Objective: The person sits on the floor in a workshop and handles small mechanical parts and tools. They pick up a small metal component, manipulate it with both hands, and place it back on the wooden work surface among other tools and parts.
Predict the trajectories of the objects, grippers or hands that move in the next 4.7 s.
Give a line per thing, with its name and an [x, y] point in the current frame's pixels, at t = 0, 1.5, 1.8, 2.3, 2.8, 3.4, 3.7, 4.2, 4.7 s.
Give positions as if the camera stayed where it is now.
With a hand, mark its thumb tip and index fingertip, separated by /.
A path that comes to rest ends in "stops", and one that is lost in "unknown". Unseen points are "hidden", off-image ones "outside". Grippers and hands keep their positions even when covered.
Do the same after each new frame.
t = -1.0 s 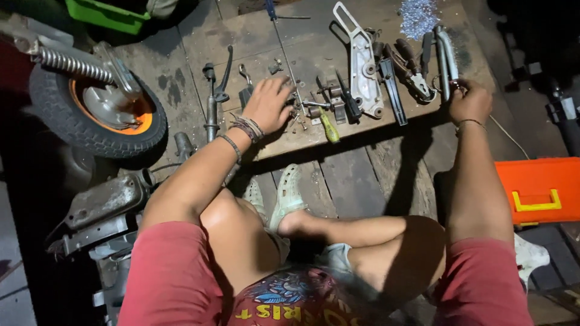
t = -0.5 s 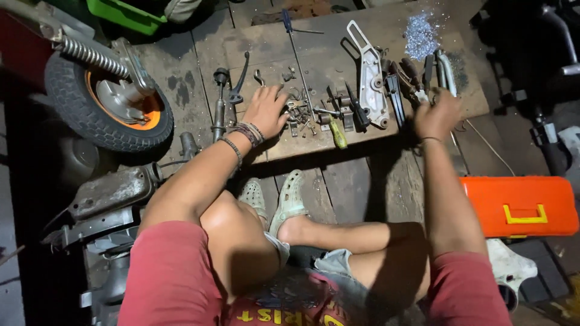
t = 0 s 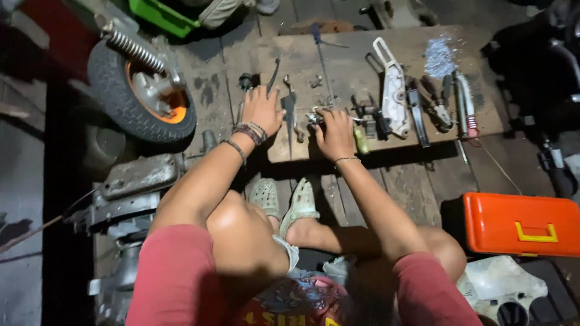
black brake lever: [274, 76] [272, 77] [278, 80] [333, 73] [362, 76] [362, 82] stops
flat black hand tool: [289, 110] [304, 104] [335, 91] [377, 78] [378, 75] [385, 72] [374, 81] [361, 111] [336, 115]
curved silver metal lever: [290, 91] [294, 93] [320, 90] [367, 72] [367, 68] [373, 76] [373, 76] [373, 76] hidden
left hand: [282, 111]/[275, 92] [279, 106]/[273, 94] [286, 98]/[279, 91] [334, 98]/[327, 76] [362, 96]/[356, 86] [341, 96]/[335, 80] [308, 103]/[306, 86] [285, 121]/[284, 107] [291, 132]/[289, 120]
right hand: [316, 128]/[319, 112] [303, 125]/[310, 122] [328, 113]/[336, 111] [371, 95]/[380, 96] [370, 92]/[377, 94] [385, 88]/[386, 89] [372, 96]/[373, 98] [378, 120]/[384, 112] [355, 121]/[359, 114]

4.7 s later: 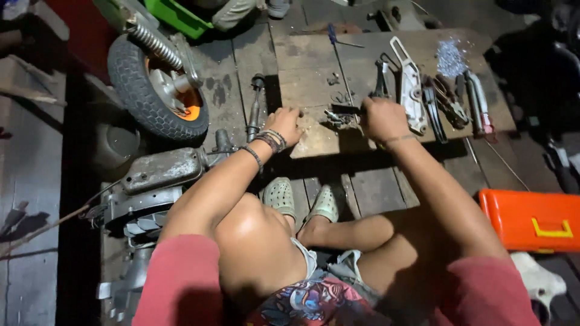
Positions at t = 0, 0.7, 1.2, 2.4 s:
flat black hand tool: [347, 110] [410, 128] [445, 134] [487, 145]
left hand: [300, 129]/[298, 117] [379, 132]/[391, 109] [404, 146]/[421, 127] [440, 146]/[471, 123]
right hand: [366, 116]/[370, 109] [418, 144]/[425, 139] [444, 144]/[450, 139] [476, 148]/[474, 149]

